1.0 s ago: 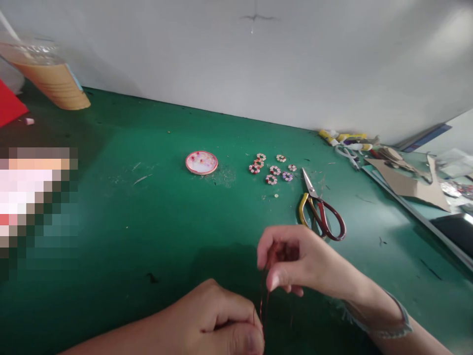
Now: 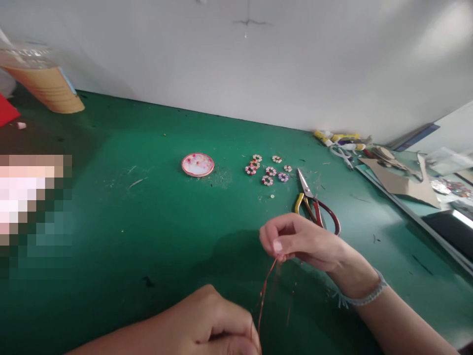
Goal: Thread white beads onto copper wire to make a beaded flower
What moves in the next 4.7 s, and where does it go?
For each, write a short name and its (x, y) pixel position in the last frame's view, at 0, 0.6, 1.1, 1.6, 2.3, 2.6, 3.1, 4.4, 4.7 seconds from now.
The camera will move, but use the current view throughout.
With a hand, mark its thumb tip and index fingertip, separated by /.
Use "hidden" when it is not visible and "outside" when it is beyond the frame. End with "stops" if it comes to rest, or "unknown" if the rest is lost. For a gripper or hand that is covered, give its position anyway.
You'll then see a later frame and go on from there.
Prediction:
copper wire with beads: (259, 320) (245, 273) (241, 273) (237, 271) (241, 277) (244, 282) (247, 284) (246, 289) (248, 282)
left hand: (269, 335)/outside (240, 278)/(237, 311) (236, 264)/(234, 308) (244, 285)/(234, 299) (230, 287)/(240, 287) (231, 296)/(247, 290) (230, 298)/(251, 293) (236, 293)/(251, 302) (233, 290)/(245, 280)
right hand: (267, 248)/(281, 252) (261, 270)/(254, 283) (254, 279)/(253, 302) (242, 276)/(241, 282) (242, 284)/(245, 284) (239, 274)/(247, 278) (245, 285)/(246, 278) (244, 299)/(249, 301) (250, 293)/(252, 288)

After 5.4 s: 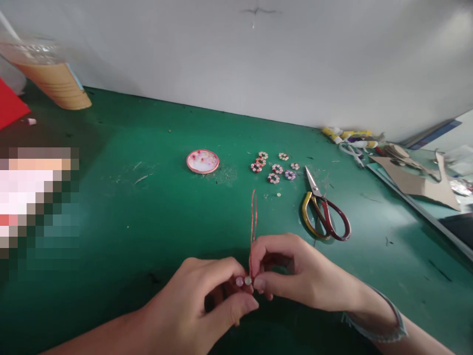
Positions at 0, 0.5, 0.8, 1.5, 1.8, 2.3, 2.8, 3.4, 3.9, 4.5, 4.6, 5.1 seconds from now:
copper wire with beads: (250, 280) (250, 284) (251, 286) (241, 270) (245, 269) (243, 272) (260, 309) (259, 309) (256, 306) (260, 314) (260, 317) (247, 329)
left hand: (250, 293)/(250, 316) (252, 275)/(237, 331) (253, 269)/(234, 325) (244, 261)/(227, 314) (247, 277)/(233, 315) (244, 254)/(224, 308) (277, 305)/(227, 352) (266, 295)/(242, 352) (266, 299)/(237, 354) (269, 305)/outside (274, 315)/outside unknown
right hand: (250, 295)/(255, 286) (250, 299)/(260, 300) (256, 305)/(261, 298) (250, 286)/(258, 301) (255, 273)/(258, 305) (254, 285)/(260, 322) (251, 290)/(264, 300) (263, 301)/(268, 309) (269, 320)/(263, 316) (253, 296)/(260, 302) (251, 297)/(260, 302) (242, 346)/(250, 331)

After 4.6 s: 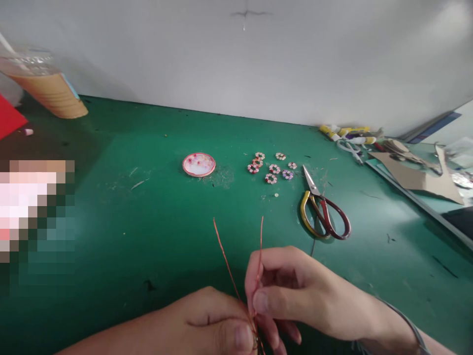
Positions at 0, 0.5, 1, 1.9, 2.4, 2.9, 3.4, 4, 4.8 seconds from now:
copper wire with beads: (254, 323) (242, 336) (249, 326) (249, 295) (249, 297) (252, 301) (252, 308) (251, 302) (256, 312)
right hand: (244, 303)/(255, 308) (236, 354)/(246, 338) (242, 281)/(251, 301) (250, 350)/(267, 341) (250, 345)/(269, 333) (249, 314)/(254, 298) (253, 341)/(254, 307) (252, 308)/(254, 295) (243, 284)/(253, 288)

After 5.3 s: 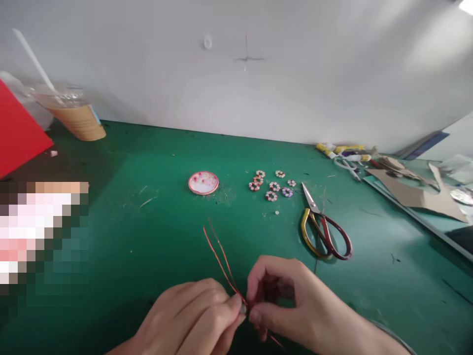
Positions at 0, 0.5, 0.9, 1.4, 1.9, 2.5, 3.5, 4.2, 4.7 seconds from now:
copper wire with beads: (245, 306) (242, 307) (247, 303) (250, 313) (248, 308) (251, 314) (246, 302) (245, 302) (249, 306)
left hand: (235, 294)/(240, 310) (230, 304)/(234, 321) (235, 314)/(244, 316) (236, 316)/(248, 314) (238, 310)/(246, 313) (240, 316)/(251, 318) (232, 305)/(241, 312) (230, 305)/(238, 314) (233, 312)/(246, 309)
right hand: (248, 323)/(251, 310) (252, 315)/(250, 328) (248, 312)/(247, 310) (248, 302)/(251, 294) (243, 320)/(250, 307) (254, 305)/(252, 308) (247, 313)/(252, 325) (260, 320)/(258, 351) (260, 319)/(262, 323)

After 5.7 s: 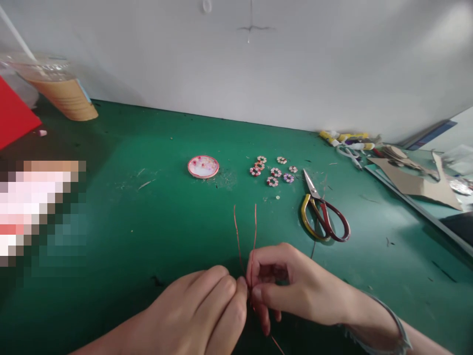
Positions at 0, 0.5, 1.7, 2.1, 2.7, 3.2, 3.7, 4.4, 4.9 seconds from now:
copper wire with beads: (249, 288) (249, 290) (248, 274) (247, 277) (247, 275) (249, 282) (247, 276) (254, 293) (250, 278)
right hand: (256, 299)/(259, 297) (261, 298)/(261, 305) (253, 274)/(263, 294) (248, 270)/(259, 293) (256, 279)/(262, 305) (249, 293)/(250, 308) (252, 279)/(254, 302) (251, 272)/(254, 286) (262, 246)/(269, 265)

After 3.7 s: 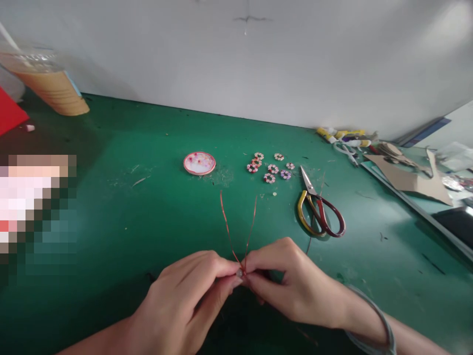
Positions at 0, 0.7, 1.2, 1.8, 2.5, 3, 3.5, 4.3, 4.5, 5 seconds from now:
copper wire with beads: (242, 272) (249, 289) (245, 274) (247, 281) (258, 309) (247, 282) (248, 285) (244, 287) (244, 283) (244, 281)
left hand: (228, 276)/(238, 281) (240, 286)/(239, 319) (234, 274)/(242, 286) (234, 275)/(242, 290) (247, 298)/(255, 317) (231, 282)/(244, 298) (231, 297)/(246, 296) (231, 281)/(244, 299) (233, 282)/(244, 297) (227, 289)/(245, 291)
right hand: (247, 275)/(249, 298) (246, 268)/(249, 282) (257, 242)/(264, 261) (248, 258)/(264, 272) (269, 220)/(270, 238) (253, 294)/(258, 309) (255, 295)/(257, 309) (247, 288)/(252, 303) (247, 282)/(249, 299) (247, 280)/(251, 290)

